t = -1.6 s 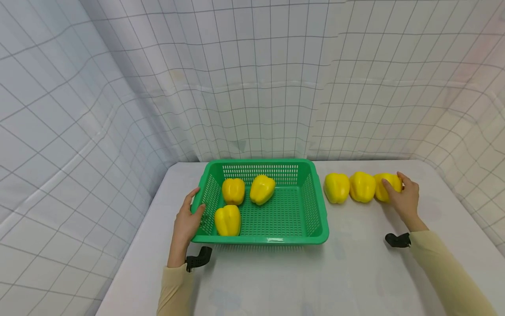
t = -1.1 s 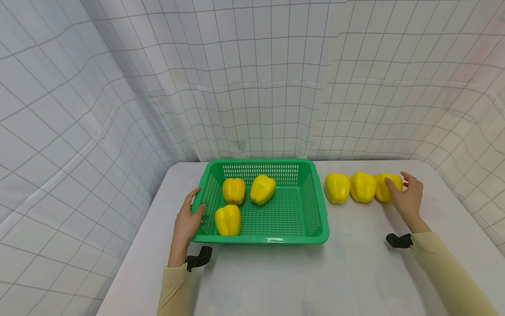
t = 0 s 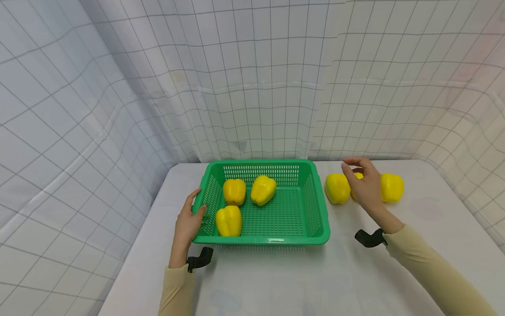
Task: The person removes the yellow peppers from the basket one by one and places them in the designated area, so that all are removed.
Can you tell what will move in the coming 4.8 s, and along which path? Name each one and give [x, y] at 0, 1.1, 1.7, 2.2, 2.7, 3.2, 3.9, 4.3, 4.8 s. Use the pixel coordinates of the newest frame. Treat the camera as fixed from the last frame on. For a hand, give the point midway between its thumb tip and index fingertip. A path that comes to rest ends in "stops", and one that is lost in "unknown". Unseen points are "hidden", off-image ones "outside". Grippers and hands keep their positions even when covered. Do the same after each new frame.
right hand: [336, 163] [292, 172] [278, 176] [266, 179] [259, 179] [257, 179] [252, 179] [249, 182] [249, 186]

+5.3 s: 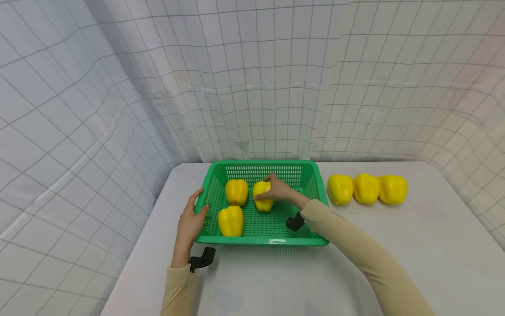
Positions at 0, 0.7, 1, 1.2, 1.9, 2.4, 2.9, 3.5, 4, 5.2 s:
yellow bell pepper: [264, 196] [265, 202] [265, 203] [265, 202] [266, 195] [268, 189] [271, 183] [287, 178] [307, 180] [347, 197]
right hand: [252, 189] [252, 195] [253, 196] [253, 195] [256, 189] [260, 180] [263, 174] [279, 168] [301, 171] [341, 189]

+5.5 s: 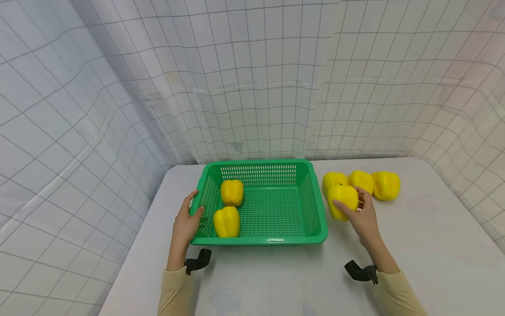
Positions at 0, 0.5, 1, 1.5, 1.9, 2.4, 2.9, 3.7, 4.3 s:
yellow bell pepper: [342, 202] [341, 211] [342, 215] stops
right hand: [338, 193] [335, 202] [336, 205] [336, 207] [338, 207] [338, 206] [338, 206] [346, 200] [335, 184]

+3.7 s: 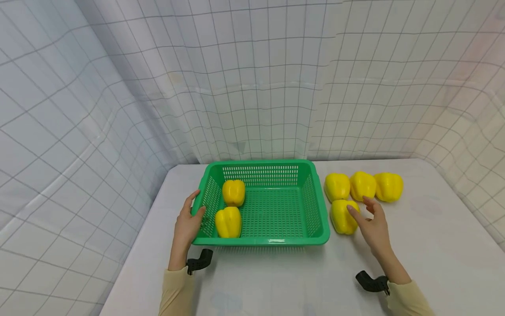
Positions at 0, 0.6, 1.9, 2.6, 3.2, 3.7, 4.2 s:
right hand: [348, 201] [337, 185] [256, 186] [230, 194] [221, 205] [219, 210] [217, 214]

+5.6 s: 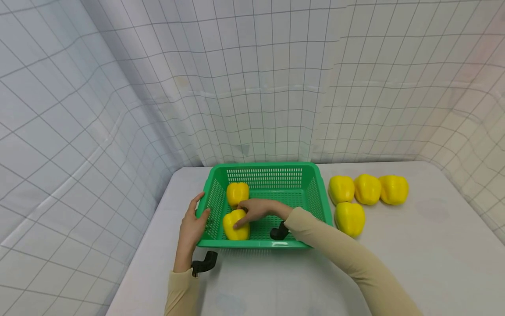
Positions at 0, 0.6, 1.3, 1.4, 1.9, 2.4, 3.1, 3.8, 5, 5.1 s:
yellow bell pepper: [236, 226] [237, 222] [236, 214] [237, 213] [240, 208] [246, 202] [266, 196] [304, 196] [366, 199] [368, 200]
right hand: [228, 219] [229, 213] [230, 206] [231, 204] [234, 199] [238, 196] [259, 188] [296, 185] [363, 189] [366, 191]

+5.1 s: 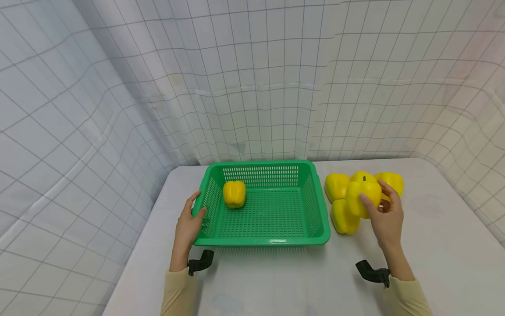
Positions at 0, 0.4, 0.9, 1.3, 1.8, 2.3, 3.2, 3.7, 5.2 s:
yellow bell pepper: [364, 197] [373, 202] [376, 210] [375, 215] stops
right hand: [362, 188] [371, 192] [374, 199] [376, 204] unknown

